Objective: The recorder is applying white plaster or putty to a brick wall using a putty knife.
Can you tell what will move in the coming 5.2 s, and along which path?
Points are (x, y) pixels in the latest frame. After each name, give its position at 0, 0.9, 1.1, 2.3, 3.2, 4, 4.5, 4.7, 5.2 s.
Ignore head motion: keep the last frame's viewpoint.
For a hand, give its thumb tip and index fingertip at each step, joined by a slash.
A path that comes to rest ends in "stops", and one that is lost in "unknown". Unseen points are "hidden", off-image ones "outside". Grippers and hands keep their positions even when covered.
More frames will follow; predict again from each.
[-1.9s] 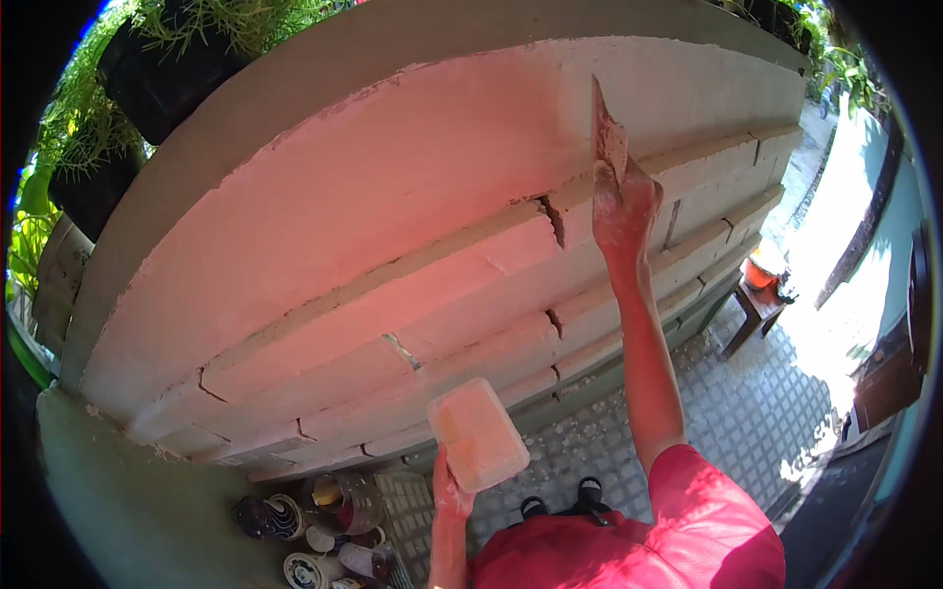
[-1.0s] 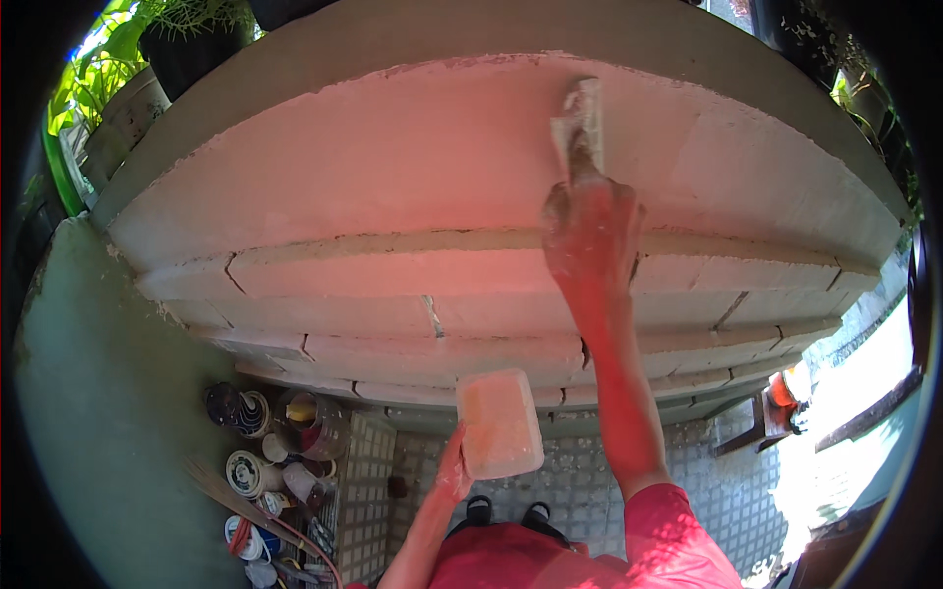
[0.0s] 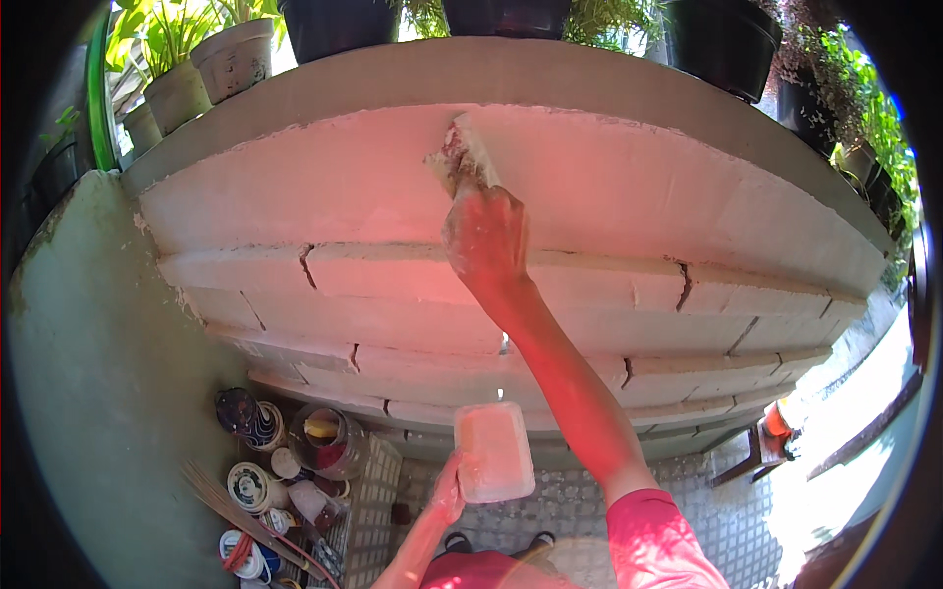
red putty scraper: (463, 156) (575, 162) (495, 157) (619, 162) (419, 177) (435, 209) (451, 200) (466, 241) (554, 445)
rectangular plastic tub of putty: (494, 452) (462, 466) (449, 468) (449, 457) (437, 460) (450, 460) (427, 473) (436, 459) (518, 449)
left hand: (454, 452)/(475, 450) (420, 464)/(444, 462) (408, 465)/(431, 462) (410, 453)/(434, 451) (398, 456)/(423, 453) (408, 455)/(435, 452) (386, 469)/(412, 465) (393, 457)/(417, 451) (483, 442)/(506, 440)
right hand: (465, 215)/(470, 195) (563, 221)/(563, 182) (533, 184)/(514, 147) (603, 209)/(614, 185) (443, 216)/(443, 189) (444, 253)/(451, 238) (442, 249)/(445, 242) (456, 275)/(466, 259) (556, 455)/(558, 455)

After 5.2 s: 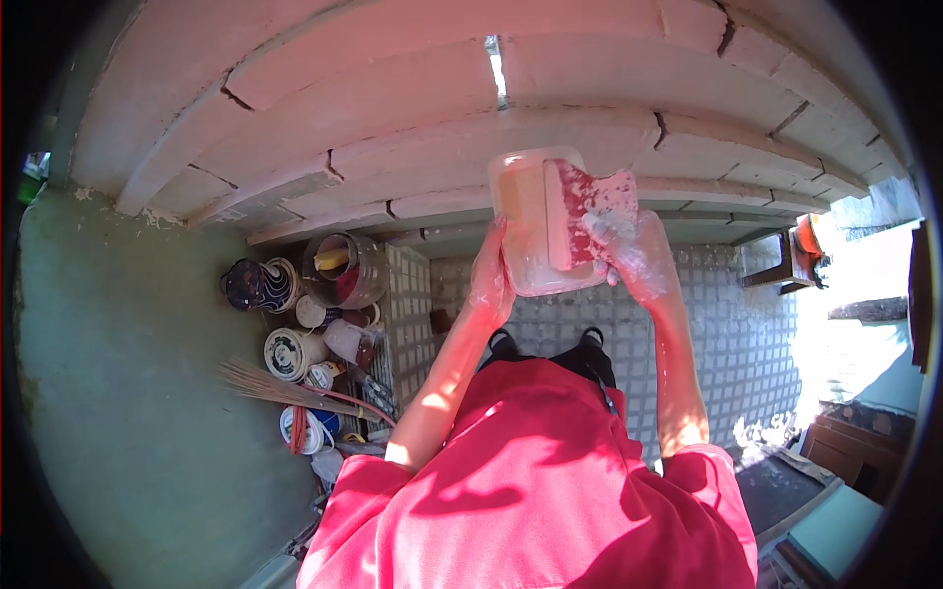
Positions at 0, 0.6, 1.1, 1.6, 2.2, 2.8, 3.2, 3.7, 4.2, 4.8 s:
red putty scraper: (588, 212) (724, 230) (742, 236) (744, 223) (789, 189) hidden hidden hidden hidden outside
rectangular plastic tub of putty: (542, 222) (706, 228) (733, 237) (732, 235) (736, 204) (726, 182) (709, 192) (702, 205) (684, 209) (683, 205)
left hand: (496, 218)/(527, 213) (679, 218)/(685, 214) (712, 225)/(714, 225) (713, 214)/(712, 223) (715, 181)/(712, 185) (703, 171)/(703, 170) (687, 182)/(686, 181) (679, 196)/(679, 194) (659, 200)/(662, 199) (656, 198)/(660, 194)
right hand: (592, 225)/(594, 225) (734, 235)/(729, 205) (752, 234)/(745, 215) (759, 224)/(751, 204) (804, 200)/(794, 180) unknown

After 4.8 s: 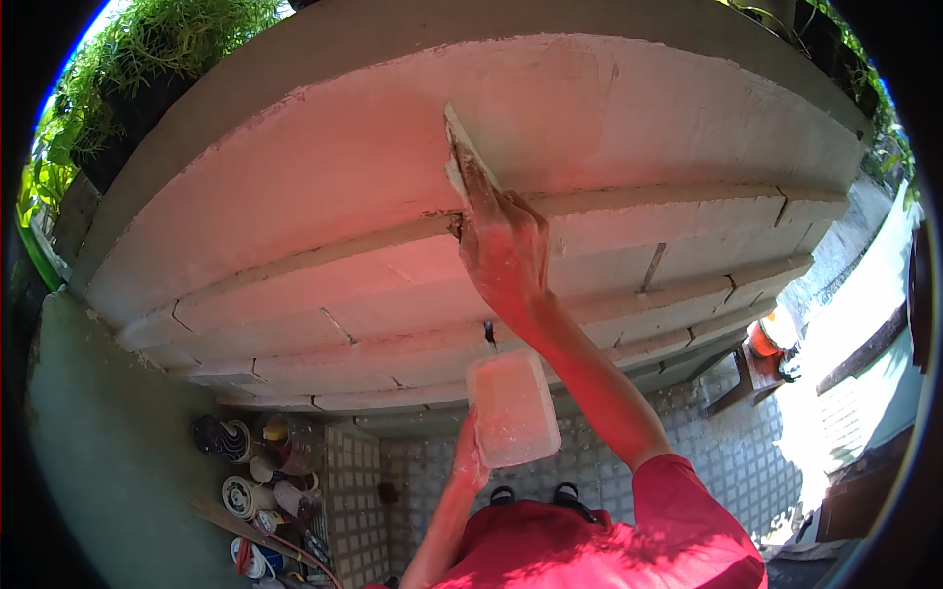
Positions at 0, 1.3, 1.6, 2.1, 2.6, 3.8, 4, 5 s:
red putty scraper: (466, 156) (451, 140) (549, 113) (597, 101) (454, 140) (496, 146) (458, 130) (520, 154)
rectangular plastic tub of putty: (513, 408) (500, 418) (509, 412) (501, 417) (505, 411) (462, 430) stops
left hand: (471, 410)/(493, 400) (458, 419)/(483, 410) (465, 413)/(489, 404) (459, 417)/(483, 407) (460, 412)/(484, 402) (421, 429)/(446, 419) stops
right hand: (484, 216)/(479, 152) (469, 169)/(469, 142) (570, 128)/(572, 126) (586, 143)/(591, 141) (472, 162)/(468, 142) (471, 194)/(479, 149) (464, 190)/(461, 148) (506, 191)/(514, 159)

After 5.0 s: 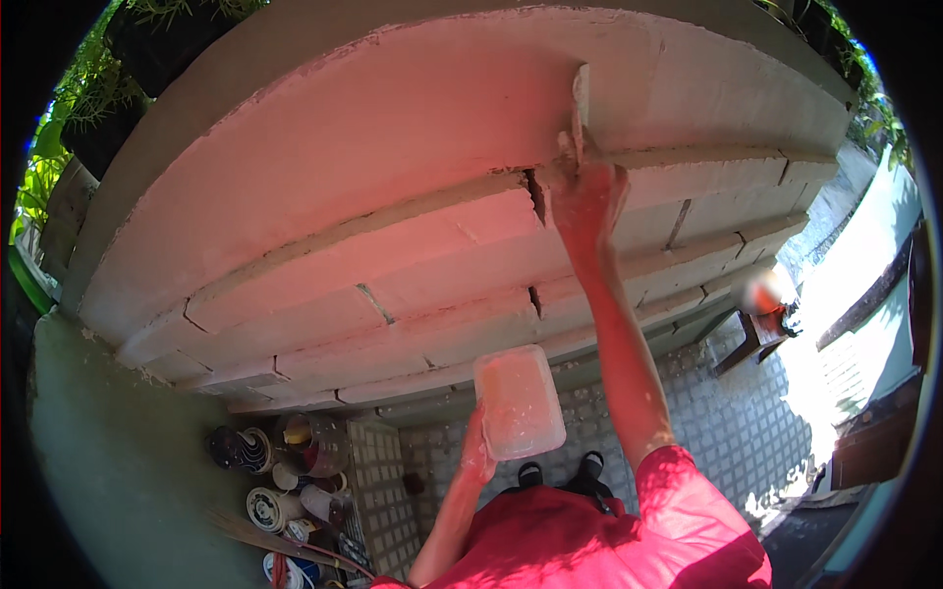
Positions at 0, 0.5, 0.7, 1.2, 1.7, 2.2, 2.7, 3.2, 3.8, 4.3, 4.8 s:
red putty scraper: (579, 115) (604, 103) (555, 88) (504, 133) (416, 150) (387, 170) (462, 133) (607, 287) (637, 347) (671, 340) (698, 306)
rectangular plastic tub of putty: (519, 402) (530, 395) (521, 398) (514, 396) (509, 401) (508, 405) (508, 400) (540, 369) (617, 359) (662, 346) (669, 327)
left hand: (477, 403)/(498, 393) (487, 396)/(510, 388) (479, 400)/(502, 389) (471, 399)/(492, 386) (466, 404)/(487, 391) (465, 405)/(486, 393) (468, 403)/(487, 389) (501, 368)/(523, 358) (586, 361)/(594, 351) (636, 345)/(639, 339) (647, 327)/(646, 326)
right hand: (568, 149)/(573, 120) (578, 133)/(572, 149) (545, 120)/(546, 129) (505, 156)/(503, 126) (453, 198)/(446, 164) (418, 205)/(414, 176) (473, 187)/(476, 164) (605, 319)/(601, 325) (652, 350)/(647, 321) (683, 337)/(676, 316) (717, 306)/(703, 286)

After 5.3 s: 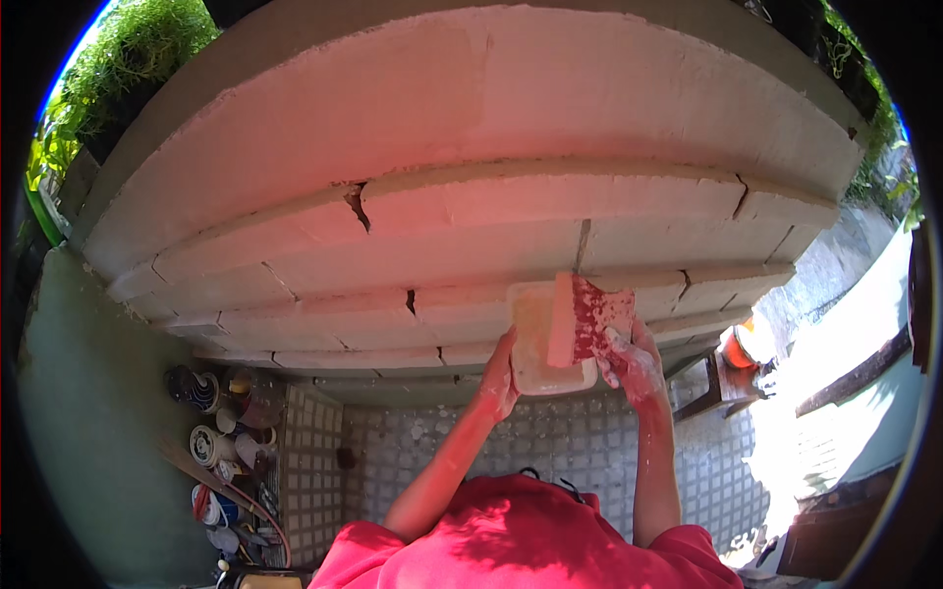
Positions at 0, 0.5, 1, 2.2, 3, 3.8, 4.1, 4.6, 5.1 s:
red putty scraper: (591, 318) (594, 293) (619, 90) (654, 70) (672, 98) (554, 45) (382, 77) (367, 78) (401, 62)
rectangular plastic tub of putty: (551, 337) (551, 316) (528, 321) (470, 364) (471, 354) (468, 358) (459, 358) (444, 358) (438, 363)
left hand: (510, 327)/(531, 324) (508, 303)/(530, 302) (486, 314)/(508, 310) (424, 359)/(452, 353) (427, 350)/(453, 341) (424, 354)/(447, 349) unknown
right hand: (615, 328)/(610, 307) (620, 314)/(617, 290) (615, 120)/(618, 108) (630, 108)/(644, 78) (641, 128)/(643, 135) (532, 92)/(544, 51) (394, 129)/(399, 98) (368, 134)/(374, 95) (452, 87)/(420, 50)

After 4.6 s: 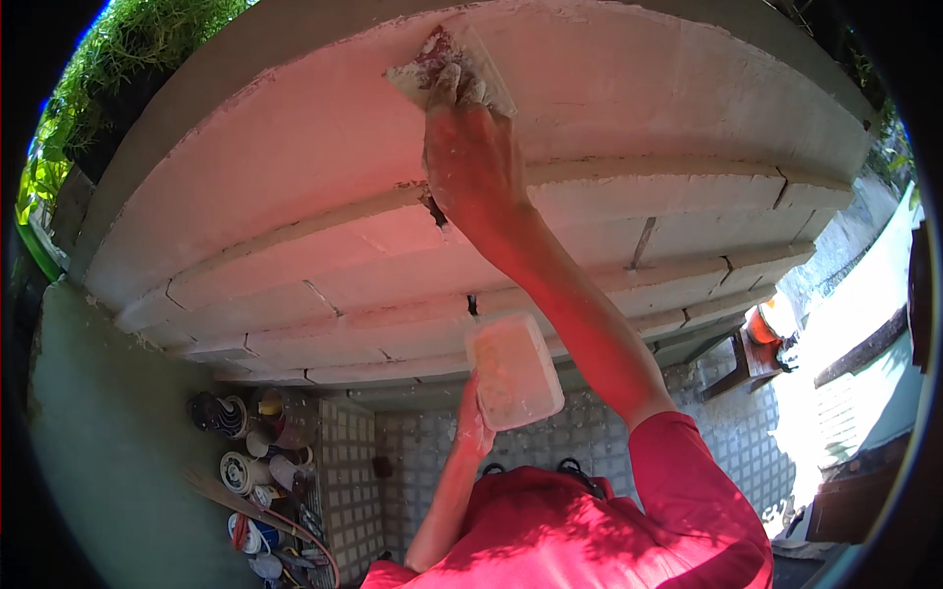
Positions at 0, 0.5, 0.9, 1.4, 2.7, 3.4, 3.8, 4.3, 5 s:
red putty scraper: (448, 74) (496, 59) (505, 104) (575, 134) (584, 101) (643, 70) (531, 82) (450, 100) (482, 79)
right hand: (449, 138)/(457, 94) (551, 92)/(523, 49) (563, 137)/(523, 82) (612, 180)/(591, 126) (557, 163)/(578, 107) (613, 124)/(625, 80) (546, 147)/(550, 102) (471, 161)/(469, 119) (489, 160)/(493, 117)

